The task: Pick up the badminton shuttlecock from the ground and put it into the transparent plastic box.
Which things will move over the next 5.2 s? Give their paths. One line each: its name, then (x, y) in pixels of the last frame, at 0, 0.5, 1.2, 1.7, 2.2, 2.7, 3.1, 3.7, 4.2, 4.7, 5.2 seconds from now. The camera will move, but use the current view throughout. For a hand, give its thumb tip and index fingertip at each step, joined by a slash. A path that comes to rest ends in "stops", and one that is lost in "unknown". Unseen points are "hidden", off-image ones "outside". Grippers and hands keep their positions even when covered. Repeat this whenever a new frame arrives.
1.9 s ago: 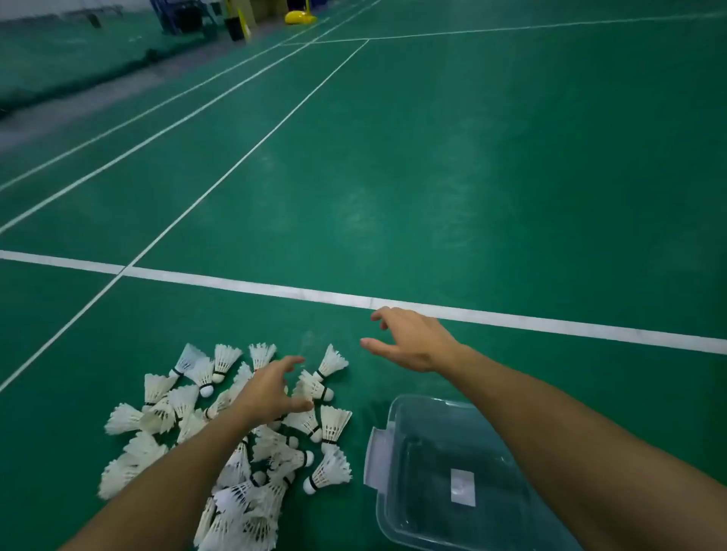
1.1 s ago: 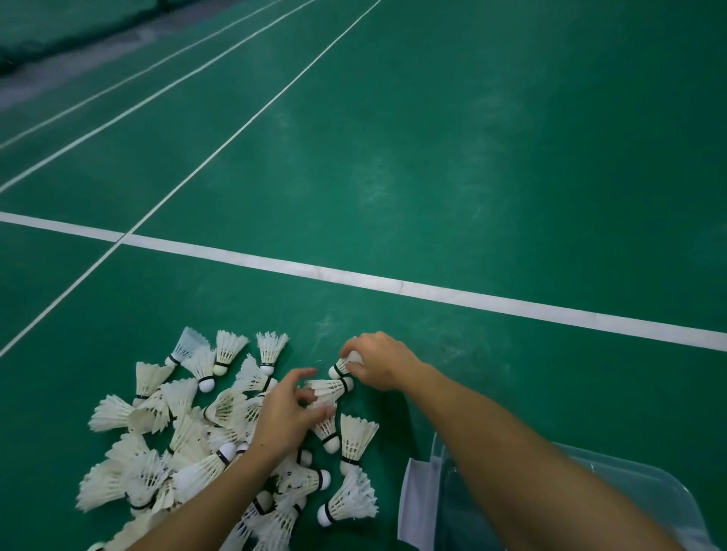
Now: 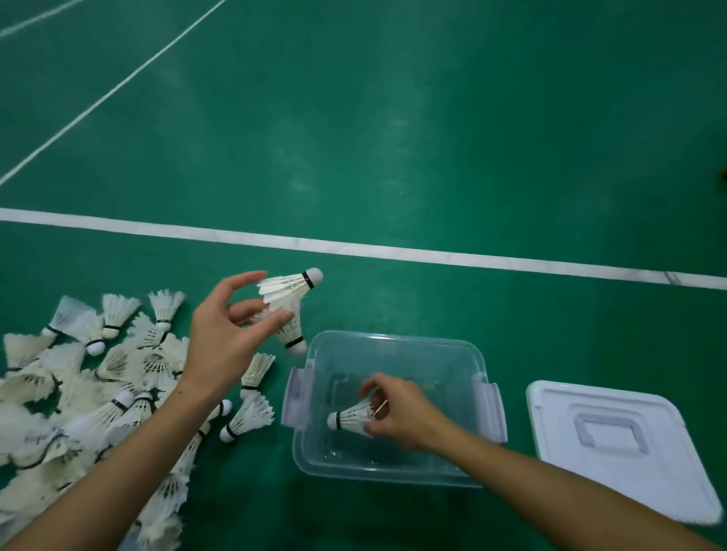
white feather shuttlecock: (352, 419) (343, 443) stops
white feather shuttlecock: (290, 286) (323, 300) (378, 347) (389, 347) (388, 419) (377, 425) (369, 443) stops
white feather shuttlecock: (289, 327) (312, 344) (330, 354) (326, 346) (327, 324) (330, 324) (352, 348) (382, 377) (406, 389) (388, 423) (384, 441)
left hand: (291, 318)/(266, 276) (314, 335)/(303, 285) (355, 354)/(386, 293) (335, 345)/(343, 305) (318, 341)/(314, 330) (325, 343)/(319, 337) (348, 360)/(343, 348) (389, 387)/(389, 338) (393, 415)/(393, 358) (364, 449)/(386, 388) (373, 455)/(391, 398)
right hand: (370, 428)/(361, 397) (357, 440)/(358, 396) (387, 333)/(377, 292) (411, 354)/(418, 356) (395, 421)/(410, 425) (386, 426)/(398, 430) (375, 454)/(390, 451) (404, 395)/(401, 365) (416, 397)/(413, 392) (408, 436)/(408, 429) (401, 466)/(403, 451)

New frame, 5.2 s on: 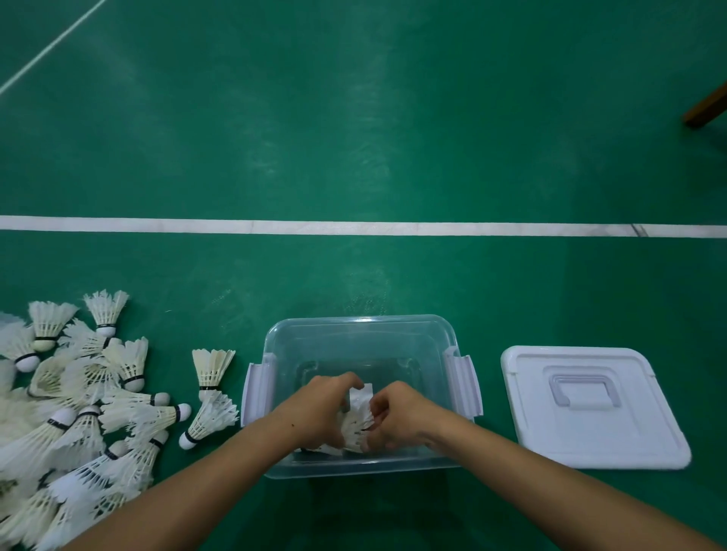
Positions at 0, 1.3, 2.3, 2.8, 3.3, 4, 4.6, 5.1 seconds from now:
white feather shuttlecock: (210, 371) (200, 374) (214, 307) (345, 376) (329, 380) stops
white feather shuttlecock: (134, 407) (138, 415) (156, 369) (260, 350) (267, 368) (298, 384) (272, 328) (292, 337)
cream feather shuttlecock: (159, 419) (133, 447) (110, 340) (218, 312) (237, 320) (318, 319) (365, 367) (340, 373)
left hand: (345, 442)/(362, 381) (156, 417)/(109, 395) (149, 375)/(119, 364) (250, 364)/(223, 342) (253, 380)/(247, 350) (308, 364)/(317, 342) (266, 354)/(263, 348) (294, 364)/(274, 349)
right hand: (374, 450)/(376, 435) (199, 358)/(179, 339) (228, 308)/(218, 274) (360, 384)/(360, 366) (329, 386)/(333, 369) (333, 342)/(318, 321) (379, 372)/(378, 364) (361, 381)/(363, 354)

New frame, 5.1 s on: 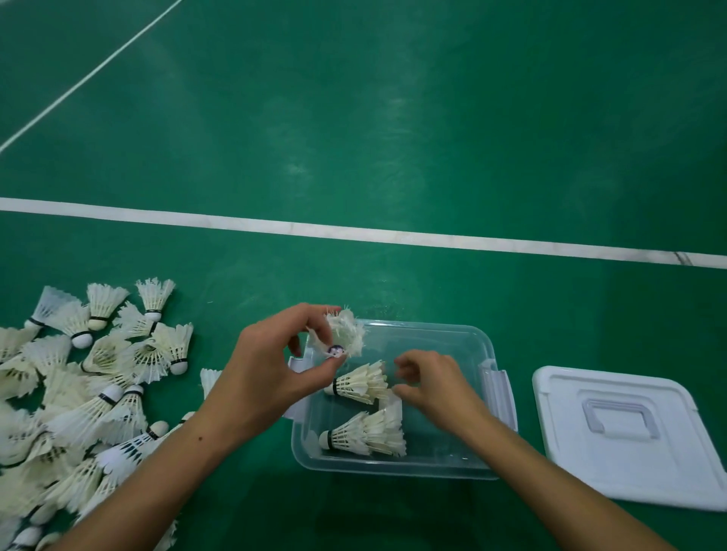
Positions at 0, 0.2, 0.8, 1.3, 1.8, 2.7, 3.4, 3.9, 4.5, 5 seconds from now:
white feather shuttlecock: (342, 335) (360, 338) (415, 361) (381, 378) (387, 377) (387, 377) (387, 377) hidden hidden hidden
white feather shuttlecock: (211, 382) (211, 382) (211, 382) (211, 382) (211, 382) (193, 397) (205, 405) (218, 323) (432, 359) (430, 371)
bright white shuttlecock: (131, 450) (131, 450) (131, 450) (131, 450) (131, 450) (131, 450) (156, 436) (144, 346) (372, 339) hidden
white feather shuttlecock: hidden hidden (175, 441) (175, 441) (175, 441) (175, 441) (186, 434) (187, 355) (390, 362) (379, 379)
left hand: (340, 361)/(325, 345) (366, 363)/(349, 317) (387, 382)/(391, 339) (361, 392)/(368, 351) (370, 377)/(366, 335) (139, 457)/(123, 412) (173, 439)/(175, 429) (150, 356)/(147, 346) (370, 356)/(375, 351) (360, 378)/(367, 377)
right hand: (394, 386)/(396, 360) (408, 367)/(405, 331) (421, 377)/(426, 370) (397, 393)/(393, 386) (405, 381)/(406, 355) (197, 387)/(186, 364) (226, 381)/(202, 380) (232, 322)/(223, 303) (437, 367)/(437, 345) (445, 379)/(438, 361)

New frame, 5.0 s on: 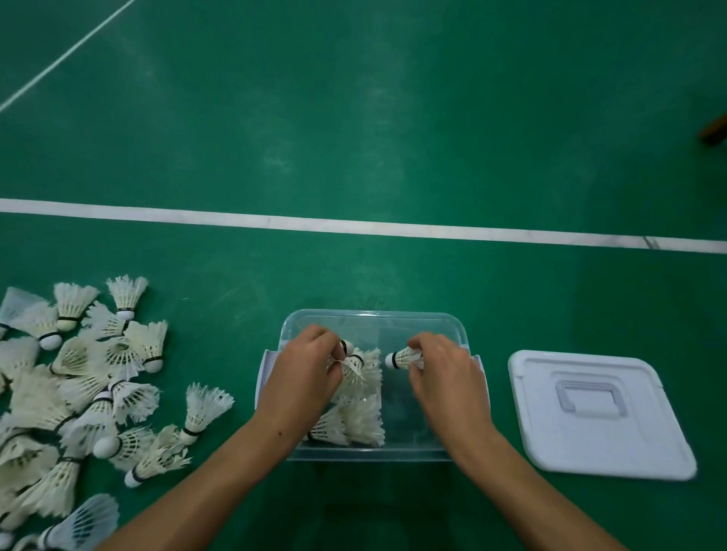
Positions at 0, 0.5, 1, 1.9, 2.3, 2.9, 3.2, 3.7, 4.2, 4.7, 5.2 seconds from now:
white feather shuttlecock: (406, 359) (379, 363) hidden hidden hidden hidden hidden hidden hidden hidden hidden
bright white shuttlecock: hidden hidden hidden hidden hidden hidden hidden (347, 411) (400, 395) (402, 400) (378, 410)
white feather shuttlecock: (357, 369) (353, 370) (363, 356) (413, 364) (412, 362) (387, 366) stops
left hand: (336, 368)/(342, 367) (340, 360)/(343, 359) (344, 343)/(347, 318) (398, 390)/(393, 334) (380, 371)/(378, 345) (377, 367)/(372, 343) (383, 365)/(377, 327) (389, 324)/(385, 317) (371, 412)/(369, 379) (377, 430)/(374, 383) (373, 421)/(369, 376)
right hand: (421, 367)/(414, 349) (389, 377)/(384, 353) (372, 393)/(367, 369) (424, 373)/(425, 353) (419, 362)/(418, 337) (394, 362)/(400, 348) (397, 361)/(403, 345) (369, 386)/(360, 361) (410, 386)/(419, 382) (412, 391)/(420, 389) (393, 413)/(391, 406)

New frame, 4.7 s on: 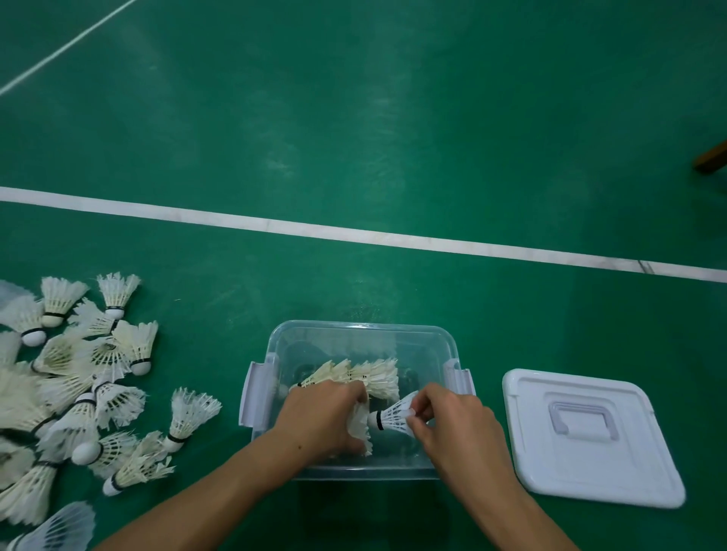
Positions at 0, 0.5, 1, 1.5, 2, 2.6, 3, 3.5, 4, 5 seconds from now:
bright white shuttlecock: (395, 416) (370, 424) stops
white feather shuttlecock: (191, 416) (191, 416) (191, 416) (191, 416) (191, 416) (179, 422) (173, 370) (328, 340) (319, 397) (304, 407)
frayed cream shuttlecock: (140, 465) (140, 465) (140, 465) (140, 465) (140, 465) (140, 465) (143, 461) (148, 411) (268, 342) (299, 349)
white feather shuttlecock: (106, 452) (106, 452) (106, 452) (106, 452) (106, 452) (109, 447) (140, 458) (123, 422) (226, 354) (273, 342)
left hand: (368, 445)/(367, 396) (365, 436)/(363, 389) (374, 425)/(369, 368) (226, 394)/(204, 345) (101, 473)/(90, 429) (108, 446)/(105, 442) (152, 520)/(131, 470) (161, 436)/(129, 422) (282, 379)/(244, 339) (307, 377)/(304, 306)
right hand: (407, 408)/(415, 405) (386, 428)/(384, 421) (385, 415)/(394, 402) (286, 356)/(293, 324) (147, 398)/(151, 364) (189, 407)/(167, 389) (167, 369)/(157, 340) (331, 353)/(335, 318) (329, 404)/(324, 374) (326, 377)/(317, 340)

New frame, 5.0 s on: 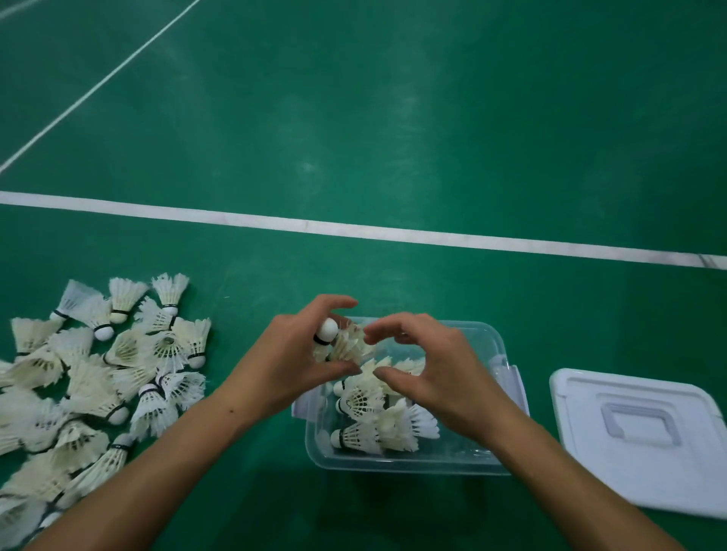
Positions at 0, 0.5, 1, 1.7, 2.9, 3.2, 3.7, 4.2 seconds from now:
frayed cream shuttlecock: (351, 343) (386, 378) (365, 393) hidden hidden hidden hidden hidden
white feather shuttlecock: (325, 336) (320, 337) (322, 329) (415, 344) (439, 414) (426, 417) (457, 431) (457, 431)
left hand: (359, 370)/(356, 302) (352, 340)/(341, 334) (349, 333)/(355, 309) (416, 362)/(398, 343) (426, 428)/(429, 396) (435, 432)/(435, 400) (442, 436)/(443, 401) (425, 387)/(410, 352)
right hand: (379, 370)/(370, 334) (402, 391)/(399, 376) (378, 393)/(376, 386) (428, 359)/(430, 349) (448, 408)/(447, 406) (437, 420)/(437, 412) (488, 371)/(490, 361) (455, 351)/(459, 340)

